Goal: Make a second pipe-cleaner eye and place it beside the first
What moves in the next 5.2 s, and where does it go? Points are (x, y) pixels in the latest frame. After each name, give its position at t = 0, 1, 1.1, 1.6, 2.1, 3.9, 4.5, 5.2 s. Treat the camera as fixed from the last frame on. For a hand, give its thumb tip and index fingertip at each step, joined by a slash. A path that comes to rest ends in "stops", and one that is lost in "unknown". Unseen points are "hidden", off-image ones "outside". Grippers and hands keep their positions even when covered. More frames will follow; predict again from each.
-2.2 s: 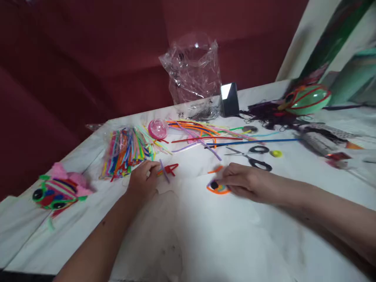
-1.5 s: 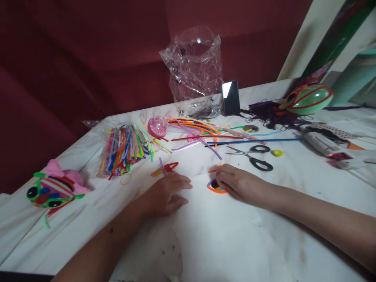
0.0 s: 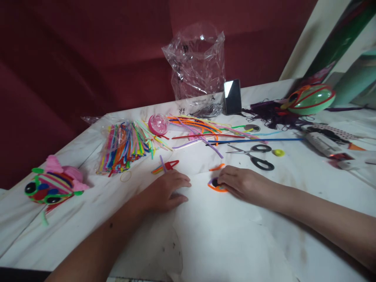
black pipe cleaner: hidden hidden hidden hidden hidden (223, 129) (215, 158) (210, 157)
left hand: (186, 200)/(191, 188) (186, 199)/(192, 189) (186, 200)/(191, 189) (186, 199)/(191, 189) (184, 190)/(187, 179) (174, 169)/(177, 166) (206, 171)/(200, 176) (193, 177)/(189, 182)
right hand: (224, 185)/(220, 188) (245, 149)/(248, 155) (246, 145)/(249, 152) (229, 186)/(212, 188) (226, 184)/(216, 172) (235, 107)/(239, 110) (217, 147)/(219, 162) (226, 139)/(220, 145)

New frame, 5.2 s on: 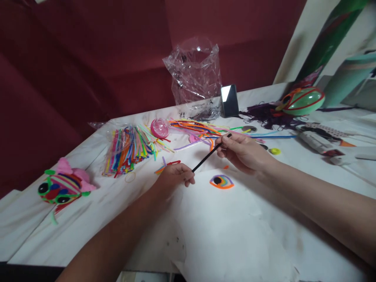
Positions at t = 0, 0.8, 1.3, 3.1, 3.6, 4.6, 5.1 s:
black pipe cleaner: (209, 155) (206, 154) hidden (302, 92) (227, 148) (232, 155) (232, 155)
left hand: (194, 174)/(191, 180) (190, 174)/(188, 177) (200, 193)/(198, 199) (204, 197)/(202, 201) stops

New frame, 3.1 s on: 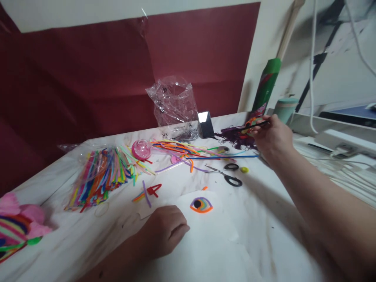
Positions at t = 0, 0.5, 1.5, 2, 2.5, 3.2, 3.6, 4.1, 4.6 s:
black pipe cleaner: (254, 125) (207, 169) (211, 177) (211, 177) (211, 177) (211, 177) (211, 177) (208, 172) (183, 183)
left hand: (185, 227)/(183, 233) (185, 224)/(183, 230) (185, 226)/(182, 232) (186, 227)/(183, 234) (188, 231)/(185, 233) (186, 228)/(183, 233) (185, 225)/(182, 232) (183, 220)/(183, 224) (165, 198)/(167, 205)
right hand: (269, 115)/(260, 119) (215, 152)/(215, 153) (240, 167)/(244, 166) (241, 162)/(241, 161) (194, 163)/(196, 164) (184, 144)/(185, 139) (195, 138)/(193, 138) (207, 173)/(206, 178) (194, 182)/(191, 184)

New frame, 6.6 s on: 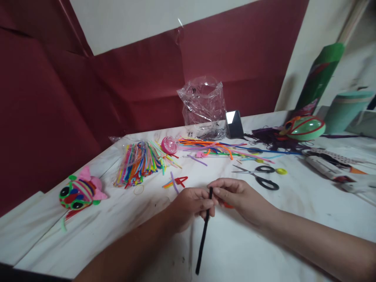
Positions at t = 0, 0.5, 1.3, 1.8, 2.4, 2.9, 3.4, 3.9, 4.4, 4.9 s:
black pipe cleaner: (204, 230) (198, 230) (196, 223) (187, 228) (203, 167) (188, 183) (188, 186) (187, 188) (185, 186) (193, 186)
left hand: (214, 202)/(214, 205) (217, 203)/(215, 207) (214, 203)/(210, 207) (208, 211)/(206, 213) (215, 216)/(221, 217) (204, 186)/(203, 191) (208, 188)/(207, 193) (209, 196)/(209, 201) (206, 187)/(206, 194) (206, 190)/(204, 201)
right hand: (213, 189)/(210, 191) (213, 189)/(217, 199) (210, 192)/(213, 198) (219, 207)/(214, 212) (224, 184)/(221, 188) (213, 194)/(212, 194) (212, 188)/(212, 194) (220, 199)/(216, 205) (211, 190)/(212, 192) (221, 191)/(219, 198)

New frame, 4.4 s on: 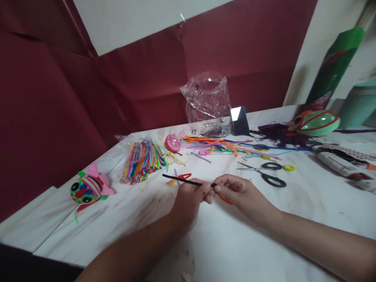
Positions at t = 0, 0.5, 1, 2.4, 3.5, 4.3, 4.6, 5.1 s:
black pipe cleaner: (188, 181) (195, 181) (207, 197) (213, 190) (208, 200) (208, 200) (208, 198) (207, 195)
left hand: (210, 183)/(210, 190) (210, 186)/(208, 197) (213, 200)/(218, 206) (212, 194)/(212, 198) (211, 199)/(213, 204) (210, 199)/(213, 204) (209, 199)/(212, 204) (211, 196)/(213, 200)
right hand: (215, 186)/(216, 188) (225, 187)/(223, 194) (224, 199)/(222, 206) (218, 191)/(220, 197) (222, 196)/(223, 202) (223, 196)/(221, 204) (220, 195)/(219, 201) (221, 192)/(220, 198)

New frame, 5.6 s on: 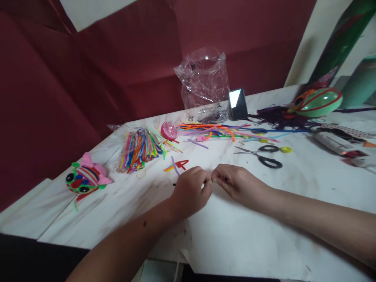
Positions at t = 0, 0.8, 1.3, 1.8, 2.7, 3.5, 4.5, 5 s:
black pipe cleaner: (204, 183) (188, 166) (202, 175) (202, 177) (205, 184) (203, 179) (201, 178) (204, 178)
left hand: (205, 182)/(208, 187) (192, 167)/(192, 168) (205, 175)/(207, 178) (208, 177)/(210, 180) (206, 185)/(209, 189) (206, 181)/(207, 185) (206, 176)/(207, 183) (202, 181)/(204, 185)
right hand: (217, 178)/(215, 184) (224, 158)/(225, 160) (211, 173)/(214, 173) (213, 171)/(216, 177) (217, 180)/(216, 188) (215, 179)/(216, 184) (213, 175)/(213, 178) (217, 178)/(217, 183)

